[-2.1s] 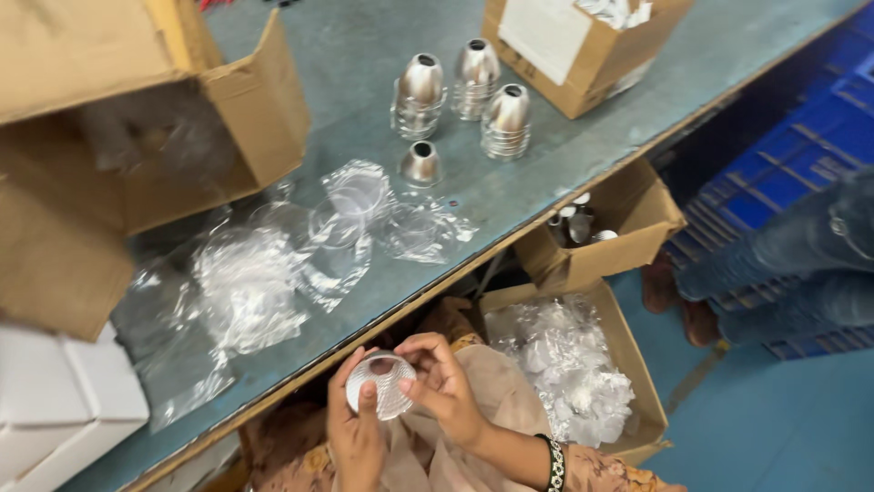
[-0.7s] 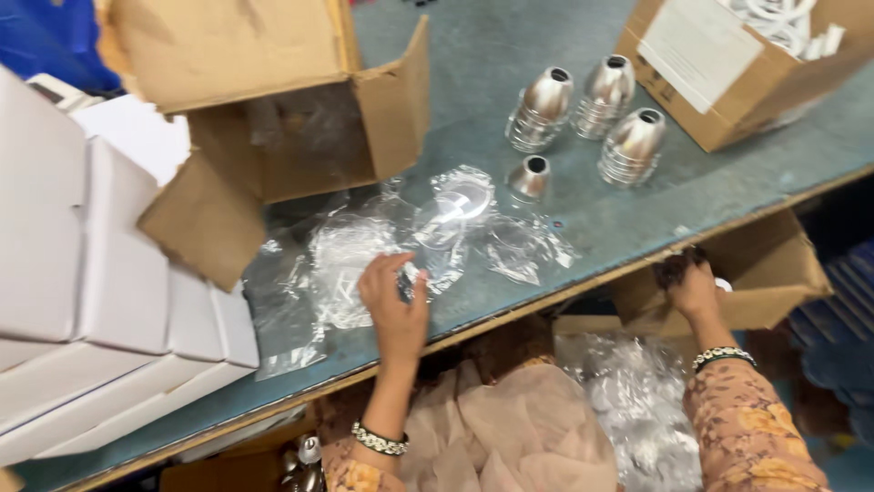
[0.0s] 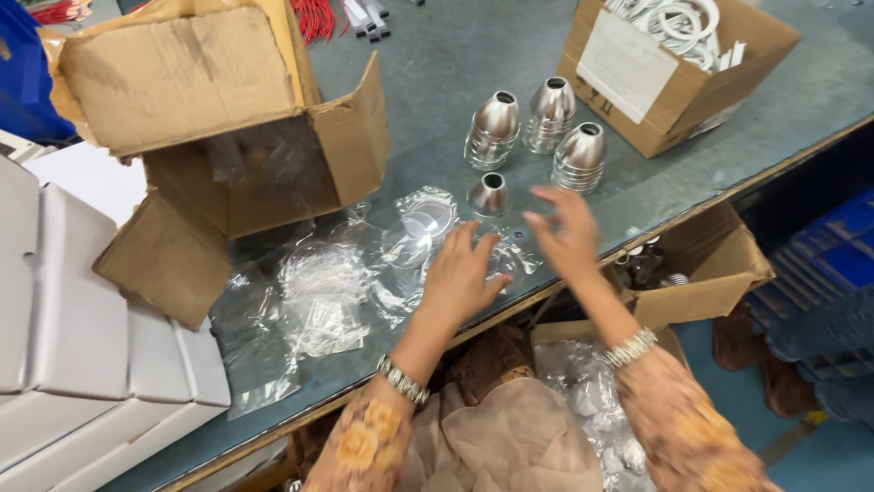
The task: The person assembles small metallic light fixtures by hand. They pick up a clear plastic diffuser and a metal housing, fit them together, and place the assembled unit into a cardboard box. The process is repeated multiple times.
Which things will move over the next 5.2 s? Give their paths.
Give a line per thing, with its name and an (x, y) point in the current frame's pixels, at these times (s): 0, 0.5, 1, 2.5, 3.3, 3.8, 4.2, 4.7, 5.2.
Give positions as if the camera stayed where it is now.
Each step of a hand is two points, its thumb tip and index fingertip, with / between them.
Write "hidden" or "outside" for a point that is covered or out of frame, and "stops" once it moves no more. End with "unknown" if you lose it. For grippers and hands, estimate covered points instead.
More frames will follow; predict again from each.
silver reflector cup: (488, 194) (491, 191) (568, 283) (511, 370) (499, 376) (494, 381) (475, 385) (487, 390) (491, 390)
clear plastic lens disc: hidden hidden (485, 302) (487, 377) (476, 384) (471, 388) (457, 393) (487, 395) (492, 395)
left hand: (504, 278)/(489, 235) (496, 263)/(480, 222) (511, 335)/(483, 260) (499, 418)/(475, 344) (490, 426)/(465, 352) (484, 432)/(455, 351) (478, 430)/(452, 369) (496, 426)/(455, 360) (487, 406)/(458, 363)
right hand: (528, 215)/(536, 192) (487, 189)/(502, 174) (598, 279)/(570, 265) (529, 405)/(528, 380) (520, 410)/(524, 385) (512, 414)/(515, 388) (487, 417)/(484, 346) (485, 396)/(479, 359) (503, 394)/(503, 364)

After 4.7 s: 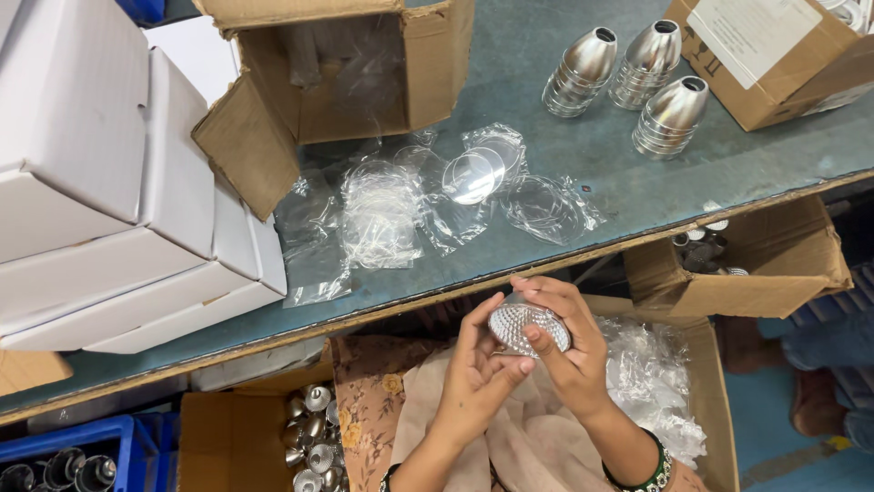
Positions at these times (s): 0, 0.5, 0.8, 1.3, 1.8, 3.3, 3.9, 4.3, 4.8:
silver reflector cup: (527, 327) (529, 330) (519, 355) (531, 363) (692, 289) hidden hidden hidden hidden
clear plastic lens disc: (527, 331) (529, 334) (519, 359) (531, 367) (691, 291) hidden hidden hidden hidden
clear plastic lens disc: (471, 176) (471, 176) (471, 176) (471, 176) (471, 176) (475, 170) (457, 198) stops
left hand: (530, 361)/(499, 295) (522, 343)/(499, 300) (520, 351)/(514, 321) (530, 351)/(526, 328) (499, 256)/(490, 232) (486, 201)/(486, 148) (462, 234)/(467, 182) stops
right hand: (526, 330)/(527, 295) (543, 333)/(546, 307) (535, 357)/(539, 325) (540, 353)/(537, 330) (707, 276)/(704, 260) (607, 179)/(602, 203) stops

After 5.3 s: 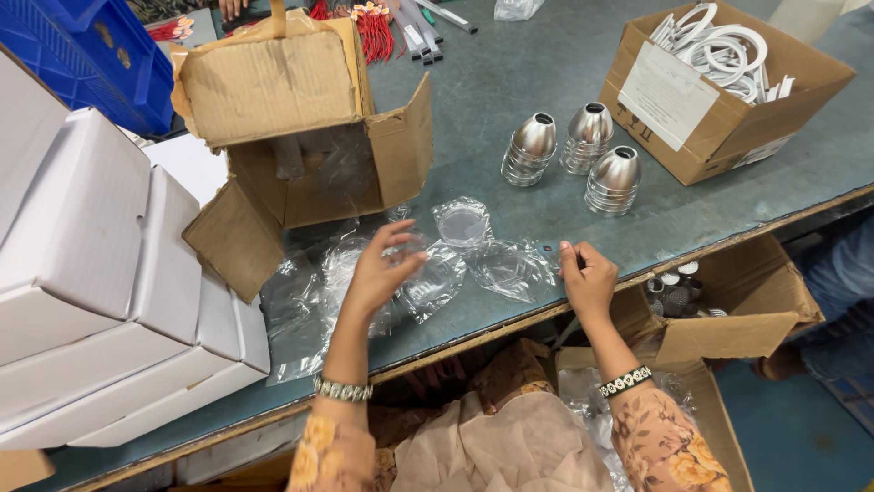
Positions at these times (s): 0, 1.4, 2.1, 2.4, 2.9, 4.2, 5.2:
silver reflector cup: (617, 168) (632, 142) (526, 338) (548, 342) (522, 340) (522, 367) (521, 386)
clear plastic lens disc: (404, 249) (412, 304) (447, 354) (460, 360) (452, 362) (497, 375) (518, 392)
left hand: (421, 262)/(409, 224) (397, 322)/(398, 280) (468, 372)/(448, 317) (475, 384)/(452, 320) (459, 382)/(444, 322) (520, 416)/(497, 339) (526, 427)/(506, 358)
right hand: (561, 237)/(562, 256) (621, 153)/(650, 140) (566, 332)/(535, 321) (590, 344)/(566, 341) (551, 358)/(549, 316) (535, 401)/(532, 342) (510, 388)/(519, 344)

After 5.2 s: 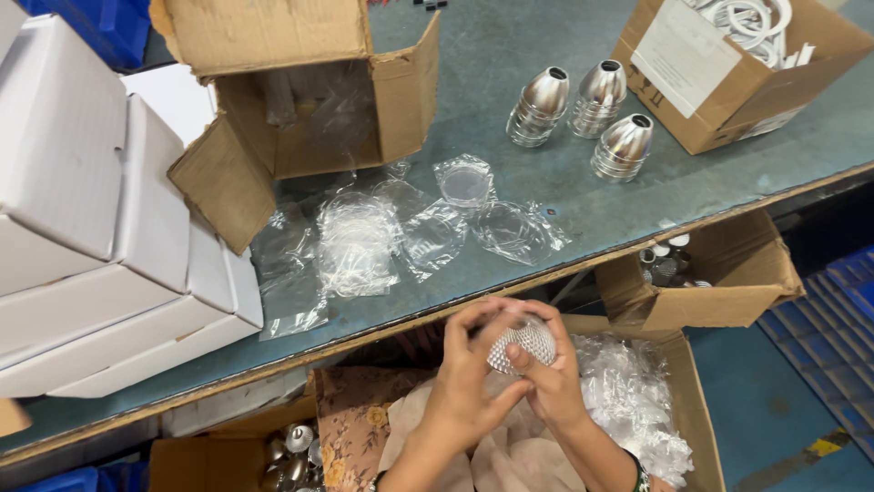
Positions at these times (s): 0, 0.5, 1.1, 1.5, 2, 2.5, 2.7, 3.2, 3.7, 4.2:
silver reflector cup: (522, 344) (515, 348) (482, 341) (499, 360) (514, 381) (666, 264) (660, 264) hidden hidden hidden
clear plastic lens disc: (522, 348) (516, 355) (483, 345) (500, 366) (512, 384) (666, 267) hidden hidden hidden hidden
left hand: (526, 383)/(511, 316) (510, 365)/(498, 317) (480, 344)/(472, 311) (493, 366)/(496, 334) (496, 380)/(488, 343) (441, 487)/(442, 481) (470, 450)/(470, 451) unknown
right hand: (511, 346)/(520, 304) (515, 357)/(513, 326) (516, 340)/(512, 319) (511, 361)/(515, 344) (518, 350)/(501, 344) (653, 247)/(689, 228) (637, 263)/(658, 244) (642, 326)/(659, 313) (577, 302)/(577, 294) (612, 183)/(607, 187)

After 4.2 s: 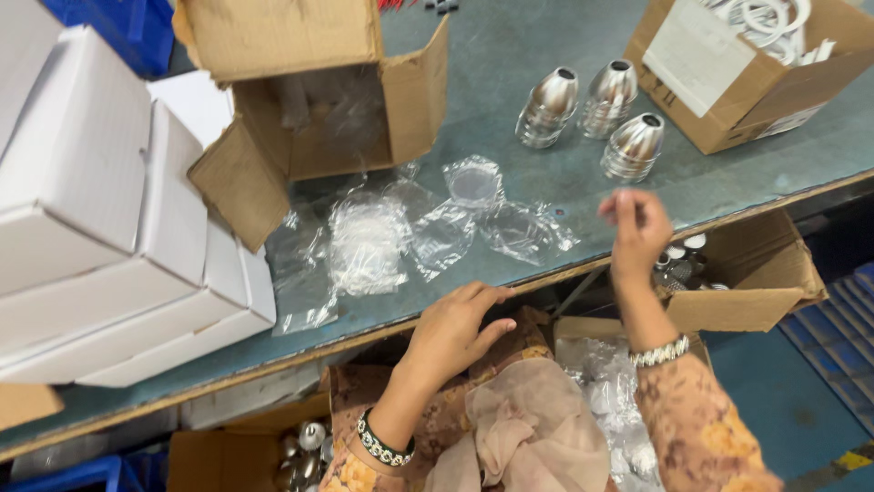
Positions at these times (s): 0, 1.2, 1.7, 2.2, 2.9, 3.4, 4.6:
silver reflector cup: (638, 138) (566, 139) (437, 264) (431, 255) (438, 256) (461, 315) (486, 354)
clear plastic lens disc: hidden hidden hidden (504, 215) (529, 207) (482, 289) (502, 350)
left hand: (511, 328)/(507, 297) (470, 283)/(466, 256) (432, 282)/(426, 234) (428, 273)/(417, 229) (435, 276)/(419, 227) (474, 345)/(450, 280) (505, 391)/(487, 316)
right hand: (621, 182)/(616, 186) (586, 154)/(570, 157) (466, 282)/(454, 283) (489, 236)/(504, 185) (529, 204)/(535, 165) (507, 307)/(497, 277) (516, 382)/(500, 325)

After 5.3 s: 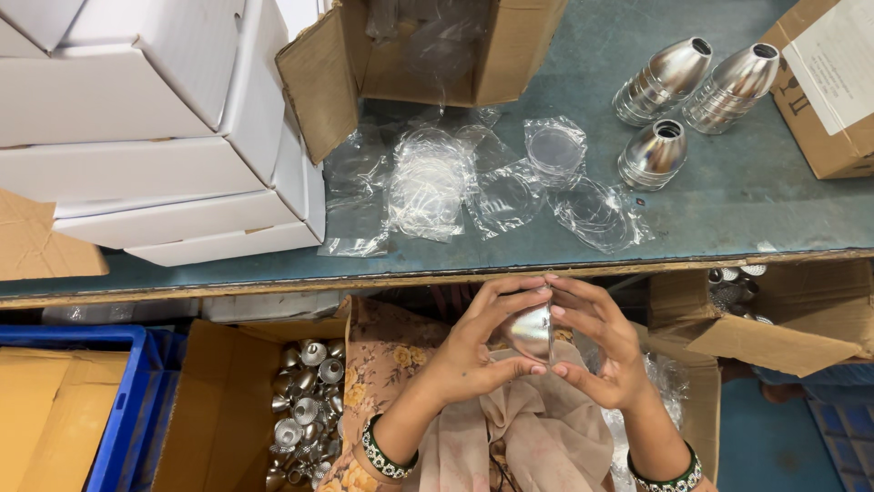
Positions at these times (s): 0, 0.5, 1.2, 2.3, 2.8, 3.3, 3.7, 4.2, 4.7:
silver reflector cup: (530, 332) (539, 319) (527, 341) (531, 351) (531, 358) (530, 360) (532, 362) stops
clear plastic lens disc: (550, 333) (545, 321) (528, 354) (512, 351) (511, 359) (511, 364) stops
left hand: (544, 372)/(548, 295) (544, 347)/(531, 279) (526, 358)/(517, 314) (505, 374)/(507, 307) (515, 398)/(514, 323) (512, 401)/(517, 330) (520, 409)/(519, 330) (518, 410)/(516, 328) (520, 413)/(519, 339)
right hand: (553, 366)/(553, 310) (538, 354)/(537, 312) (533, 350)/(535, 320) (515, 394)/(528, 320) (521, 388)/(523, 326) (528, 381)/(522, 331) (535, 382)/(527, 333) (540, 384)/(530, 339) (544, 383)/(527, 344)

